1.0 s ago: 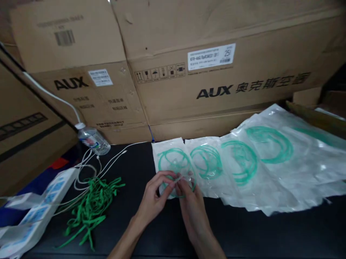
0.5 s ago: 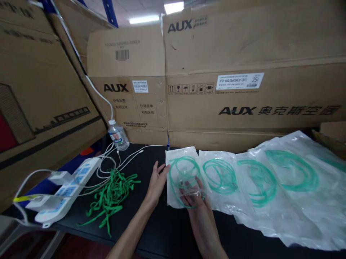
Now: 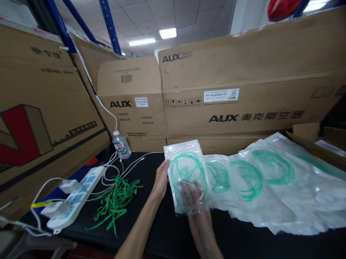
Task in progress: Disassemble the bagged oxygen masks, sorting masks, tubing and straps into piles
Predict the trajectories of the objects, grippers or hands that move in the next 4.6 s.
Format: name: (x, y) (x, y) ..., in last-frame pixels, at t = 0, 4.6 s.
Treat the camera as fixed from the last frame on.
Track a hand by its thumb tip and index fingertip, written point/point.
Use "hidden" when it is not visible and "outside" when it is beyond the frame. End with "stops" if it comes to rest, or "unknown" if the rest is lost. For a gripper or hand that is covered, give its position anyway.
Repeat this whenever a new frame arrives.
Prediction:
white and clear plastic pouch: (187, 176) (183, 161)
coiled green tubing: (188, 180) (230, 241)
clear green oxygen mask: (190, 191) (241, 249)
left hand: (171, 161)/(173, 160) (191, 181)/(196, 188)
right hand: (196, 188)/(193, 180) (253, 236)/(252, 250)

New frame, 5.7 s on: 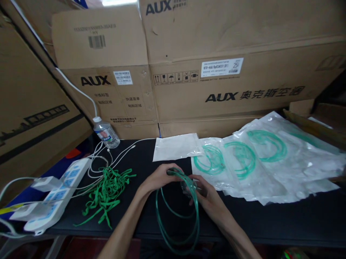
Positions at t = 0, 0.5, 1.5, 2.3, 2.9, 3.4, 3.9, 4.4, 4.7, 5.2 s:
coiled green tubing: (177, 212) (182, 206) (197, 204) (197, 200) (193, 198) (195, 198) (188, 187) (183, 195) (185, 197) (187, 193)
clear green oxygen mask: (190, 189) (190, 186) (190, 188) (191, 188) (191, 188) (191, 189) (194, 195) (218, 207) (237, 217) (214, 223)
left hand: (184, 179)/(182, 174) (187, 176)/(188, 175) (193, 174)/(188, 181) (192, 174)/(190, 181) (193, 172)/(186, 181) (192, 171)/(185, 180) (185, 164)/(185, 172) (175, 168)/(175, 166) (174, 171)/(169, 160) (206, 209)/(208, 199)
right hand: (186, 188)/(186, 180) (189, 182)/(185, 180) (191, 177)/(184, 181) (190, 179)/(185, 181) (189, 180)/(186, 184) (190, 179)/(186, 180) (193, 180)/(192, 187) unknown

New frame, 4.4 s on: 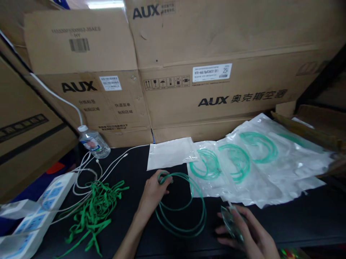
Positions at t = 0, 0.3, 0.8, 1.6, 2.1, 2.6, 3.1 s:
clear green oxygen mask: (218, 217) (238, 227) (215, 237) (203, 238) (215, 251) (216, 252) outside
small metal nose clip: hidden hidden hidden (207, 233) (215, 239) (214, 242) (221, 256)
left hand: (171, 176)/(171, 174) (170, 179)/(164, 167) (206, 222)/(207, 209) (213, 248)/(211, 227) (209, 238)/(212, 230) (220, 246)/(215, 233) (219, 250)/(219, 243)

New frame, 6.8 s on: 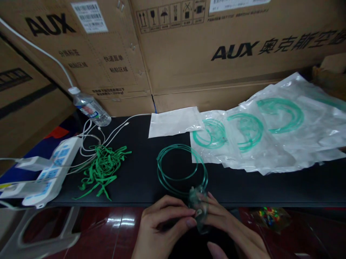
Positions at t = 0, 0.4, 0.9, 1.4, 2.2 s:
clear green oxygen mask: (199, 206) (197, 196) (203, 193) (202, 197) (221, 216)
small metal nose clip: (198, 212) (199, 210) (207, 207) hidden hidden
left hand: (194, 220)/(196, 214) (197, 215)/(198, 213) (198, 214)/(192, 198) (206, 212)/(210, 202) (215, 229)/(220, 225)
right hand: (209, 237)/(197, 224) (208, 224)/(198, 221) (213, 218)/(206, 213) (214, 216)/(206, 212) (216, 236)/(211, 245)

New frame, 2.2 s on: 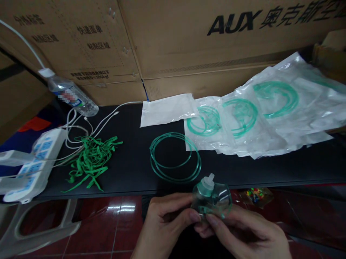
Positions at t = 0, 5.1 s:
clear green oxygen mask: (212, 199) (183, 200)
left hand: (206, 212)/(211, 208) (188, 217)/(184, 184)

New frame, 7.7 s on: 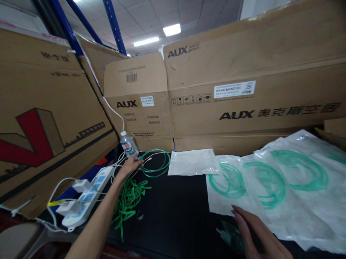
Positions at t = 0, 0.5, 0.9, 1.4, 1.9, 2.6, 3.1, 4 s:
coiled green tubing: (154, 163) (161, 160) stops
white and clear plastic pouch: (266, 189) (266, 189) (266, 189) (252, 176) (255, 168) (247, 171) (210, 175) (204, 163)
coiled green tubing: (265, 184) (265, 184) (265, 184) (251, 175) (253, 160) (246, 168) (205, 170) (174, 210)
clear green oxygen mask: (267, 180) (267, 180) (267, 180) (254, 173) (264, 162) (242, 181) (203, 181) (173, 222)
bagged oxygen mask with tubing: (300, 170) (300, 170) (300, 170) (300, 170) (300, 170) (299, 144) (268, 170) (268, 170)
left hand: (145, 159)/(144, 158) (151, 160)/(149, 158) (185, 179)/(185, 167) (195, 180)/(202, 171) (218, 197)/(222, 200) (224, 181)/(228, 173) (197, 172)/(197, 176) (163, 205)/(159, 193)
right hand: (226, 212)/(222, 203) (200, 171)/(199, 170) (250, 187)/(258, 187) (271, 178)/(272, 182) (296, 188)/(291, 193) (259, 201)/(275, 204) (228, 175)/(231, 179) (259, 198)/(260, 208)

